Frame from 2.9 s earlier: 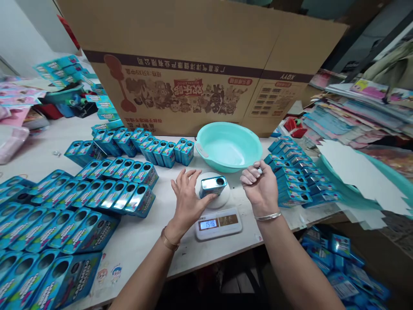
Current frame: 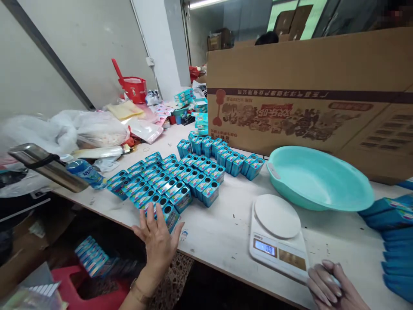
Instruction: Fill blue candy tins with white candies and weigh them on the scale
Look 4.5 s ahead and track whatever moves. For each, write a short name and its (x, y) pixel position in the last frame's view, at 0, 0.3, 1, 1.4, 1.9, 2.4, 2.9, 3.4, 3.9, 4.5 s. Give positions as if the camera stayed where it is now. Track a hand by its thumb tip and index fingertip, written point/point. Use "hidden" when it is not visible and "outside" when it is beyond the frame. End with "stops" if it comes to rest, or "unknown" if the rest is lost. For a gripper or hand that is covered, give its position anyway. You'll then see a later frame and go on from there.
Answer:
blue candy tin: (170, 216) (177, 225) (285, 207) (283, 207) (283, 207) (286, 206) (290, 204) (286, 205) (286, 205) (343, 241)
handful of white candies: (333, 281) (315, 270) outside (365, 286) (351, 233) (323, 197) (319, 194) (381, 251) (363, 263) outside
left hand: (178, 218)/(158, 203) (172, 235)/(177, 219) (281, 209)/(289, 186) (241, 214)/(222, 188) (243, 216)/(233, 195) (289, 213)/(284, 187) (294, 211)/(294, 200) (274, 209)/(266, 186) (282, 210)/(278, 186) (336, 243)/(342, 234)
right hand: (329, 259)/(326, 272) (311, 248)/(310, 261) (386, 297)/(371, 297) (366, 271)/(369, 286) (355, 219)/(352, 226) (341, 181)/(329, 195) (333, 179)/(323, 194) (390, 237)/(393, 253) (374, 250)/(376, 264) outside

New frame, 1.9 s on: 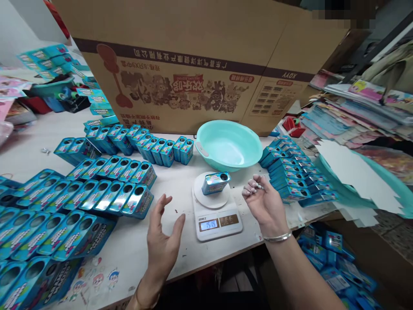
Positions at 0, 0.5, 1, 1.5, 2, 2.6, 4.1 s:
blue candy tin: (216, 183) (217, 181) (220, 178) (216, 182) (217, 182) (255, 191) hidden
handful of white candies: (257, 185) (239, 165) (236, 163) (272, 189) (265, 201) (289, 217) (290, 224)
left hand: (181, 214)/(164, 195) (221, 186)/(212, 165) (224, 183)/(222, 172) (208, 189)/(197, 169) (215, 186)/(207, 166) (251, 195)/(253, 187) (262, 235)/(247, 207)
right hand: (258, 173)/(258, 179) (247, 146)/(242, 161) (242, 147)/(238, 162) (274, 177)/(277, 187) (269, 189)/(271, 198) (290, 206)/(293, 216) (292, 219)/(294, 221)

